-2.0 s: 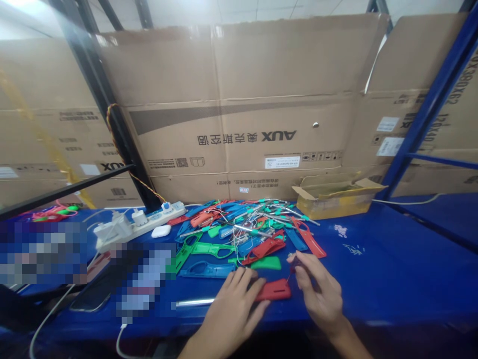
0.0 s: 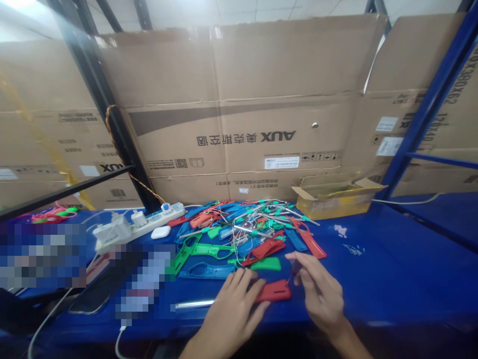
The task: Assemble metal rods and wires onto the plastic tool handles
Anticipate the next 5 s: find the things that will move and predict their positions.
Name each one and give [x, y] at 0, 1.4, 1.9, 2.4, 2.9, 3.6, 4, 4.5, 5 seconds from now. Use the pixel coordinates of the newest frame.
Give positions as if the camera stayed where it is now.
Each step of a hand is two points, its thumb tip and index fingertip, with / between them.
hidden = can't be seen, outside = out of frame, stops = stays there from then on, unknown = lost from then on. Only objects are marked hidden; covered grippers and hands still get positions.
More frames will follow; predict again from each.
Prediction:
right hand: [301, 272]/[293, 255] [303, 272]/[299, 258] [300, 273]/[300, 263] [298, 276]/[289, 262] [299, 273]/[292, 256] [305, 270]/[298, 254] [300, 272]/[297, 260] [301, 271]/[298, 260] [300, 272]/[297, 255]

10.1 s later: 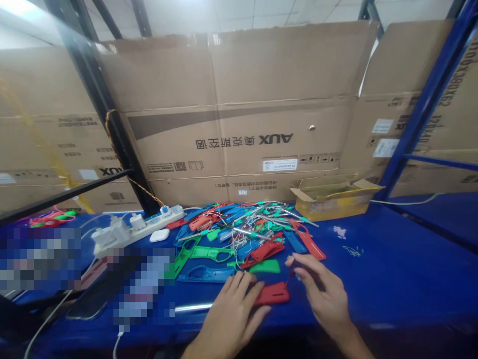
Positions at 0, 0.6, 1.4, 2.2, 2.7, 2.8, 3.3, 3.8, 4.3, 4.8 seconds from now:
red-handled lighter with metal rod: [270, 293] [271, 294] [271, 294] [271, 294] [273, 300] [273, 298] [271, 299] [256, 302] [280, 251] [279, 269]
small dark red screwdriver: [293, 269] [293, 268] [291, 268] [291, 274] [312, 276] [316, 272] hidden hidden hidden hidden
left hand: [267, 306]/[267, 284] [268, 304]/[266, 284] [267, 303]/[266, 283] [266, 304]/[267, 284] [268, 309]/[268, 288] [268, 309]/[268, 287] [271, 315]/[267, 280] [250, 299]/[254, 275] [253, 304]/[263, 302] [262, 306]/[265, 308]
right hand: [298, 269]/[291, 257] [301, 265]/[288, 256] [300, 265]/[286, 256] [292, 276]/[287, 271] [322, 282]/[323, 271] [321, 276]/[320, 263] [294, 279]/[281, 279] [256, 318]/[250, 299] [289, 264]/[274, 257] [273, 271]/[285, 291]

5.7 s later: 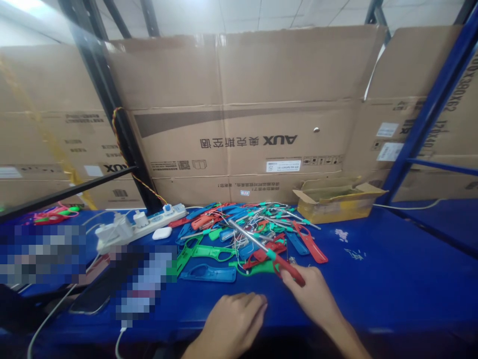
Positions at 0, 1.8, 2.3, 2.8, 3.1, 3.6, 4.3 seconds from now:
red-handled lighter with metal rod: [284, 264] [342, 193] stops
left hand: [264, 306]/[266, 310] [255, 315]/[266, 310] [254, 316]/[266, 309] [261, 321]/[260, 318] [255, 304]/[269, 297] [264, 230]/[258, 232] [259, 256]/[265, 236]
right hand: [280, 268]/[286, 288] [297, 222]/[284, 197] unknown

